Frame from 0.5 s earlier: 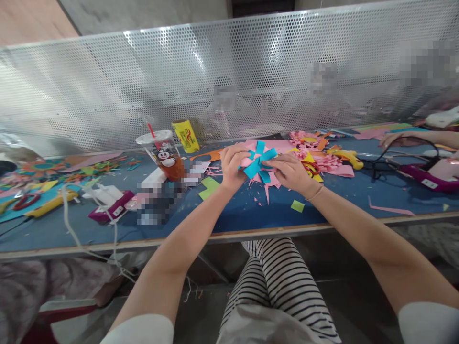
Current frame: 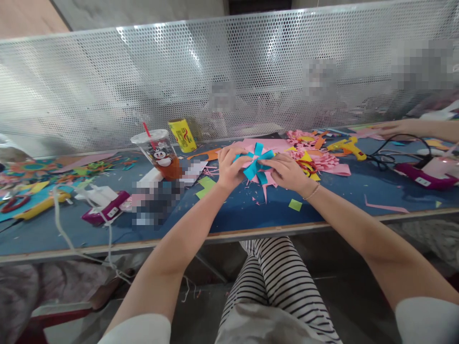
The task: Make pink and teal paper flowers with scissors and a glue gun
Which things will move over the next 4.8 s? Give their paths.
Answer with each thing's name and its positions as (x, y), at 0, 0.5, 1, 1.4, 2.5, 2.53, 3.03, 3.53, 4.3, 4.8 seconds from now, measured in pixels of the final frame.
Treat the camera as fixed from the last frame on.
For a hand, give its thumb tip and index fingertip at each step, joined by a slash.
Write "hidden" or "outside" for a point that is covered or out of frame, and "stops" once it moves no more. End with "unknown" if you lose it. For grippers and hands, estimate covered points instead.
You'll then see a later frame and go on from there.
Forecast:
right hand: (273, 169)/(259, 162) (273, 169)/(261, 158) (269, 174)/(259, 165) (268, 177)/(257, 168) (269, 167)/(265, 152) (269, 165)/(265, 151) (277, 148)/(274, 146) (276, 150)/(275, 148) (270, 157)/(271, 160) (271, 156)/(272, 151)

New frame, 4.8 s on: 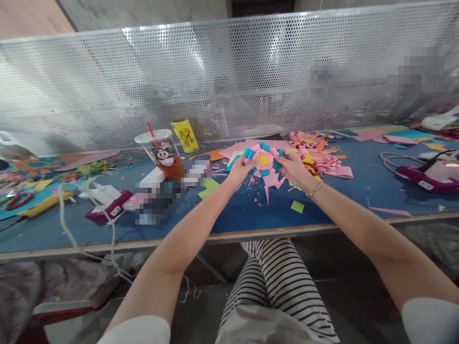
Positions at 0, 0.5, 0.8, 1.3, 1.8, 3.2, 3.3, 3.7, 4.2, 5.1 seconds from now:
pink and teal paper flower: (263, 160) (261, 160) (260, 161) (261, 165) (263, 164) (258, 166) (258, 167) (257, 165) (253, 166) (258, 180)
left hand: (260, 160)/(256, 160) (256, 161)/(252, 158) (256, 161)/(252, 157) (255, 166)/(253, 160) (259, 165)/(256, 159) (253, 168)/(251, 161) (253, 168)/(251, 161) (254, 165)/(250, 159) (250, 161)/(249, 160) (259, 184)/(259, 183)
right hand: (274, 157)/(274, 153) (274, 157)/(274, 154) (273, 158)/(273, 157) (268, 163)/(270, 160) (270, 161)/(272, 161) (268, 170)/(267, 156) (269, 169)/(267, 156) (273, 169)/(268, 151) (281, 155)/(278, 153) (256, 184)/(247, 169)

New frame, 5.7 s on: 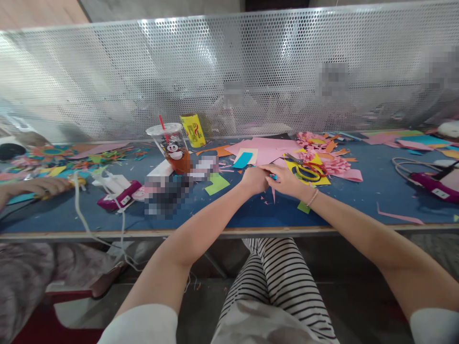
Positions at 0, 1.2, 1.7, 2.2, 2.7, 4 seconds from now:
yellow-handled scissors: (304, 171) (304, 171) (303, 167) (309, 153) (305, 151) (302, 154)
small teal paper rectangle: (243, 160) (247, 156) (238, 160) (233, 159) (234, 163) (234, 163)
left hand: (266, 182)/(268, 179) (249, 170)/(247, 163) (245, 168)/(234, 166) (243, 172)/(248, 166) (246, 160)/(248, 159) unknown
right hand: (268, 179)/(256, 168) (301, 168)/(303, 161) (305, 171)/(308, 171) (304, 157)/(308, 158) (300, 158)/(300, 155) (298, 160)/(296, 155)

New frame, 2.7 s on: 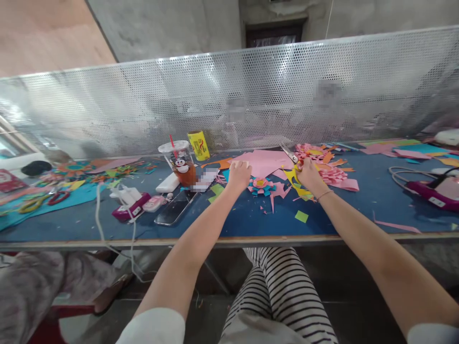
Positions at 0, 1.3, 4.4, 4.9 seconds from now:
yellow-handled scissors: (296, 163) (293, 166) (330, 162) (318, 163)
large pink paper sheet: (263, 162) (263, 162) (259, 140) (259, 146)
right hand: (298, 168)/(297, 166) (295, 170)/(294, 166) (334, 148)/(334, 154) unknown

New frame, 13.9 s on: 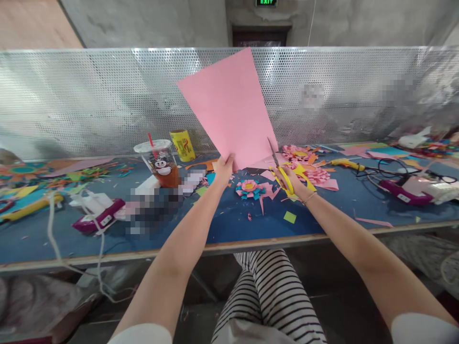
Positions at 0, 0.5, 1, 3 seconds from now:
large pink paper sheet: (233, 110) (243, 114) (245, 117) hidden

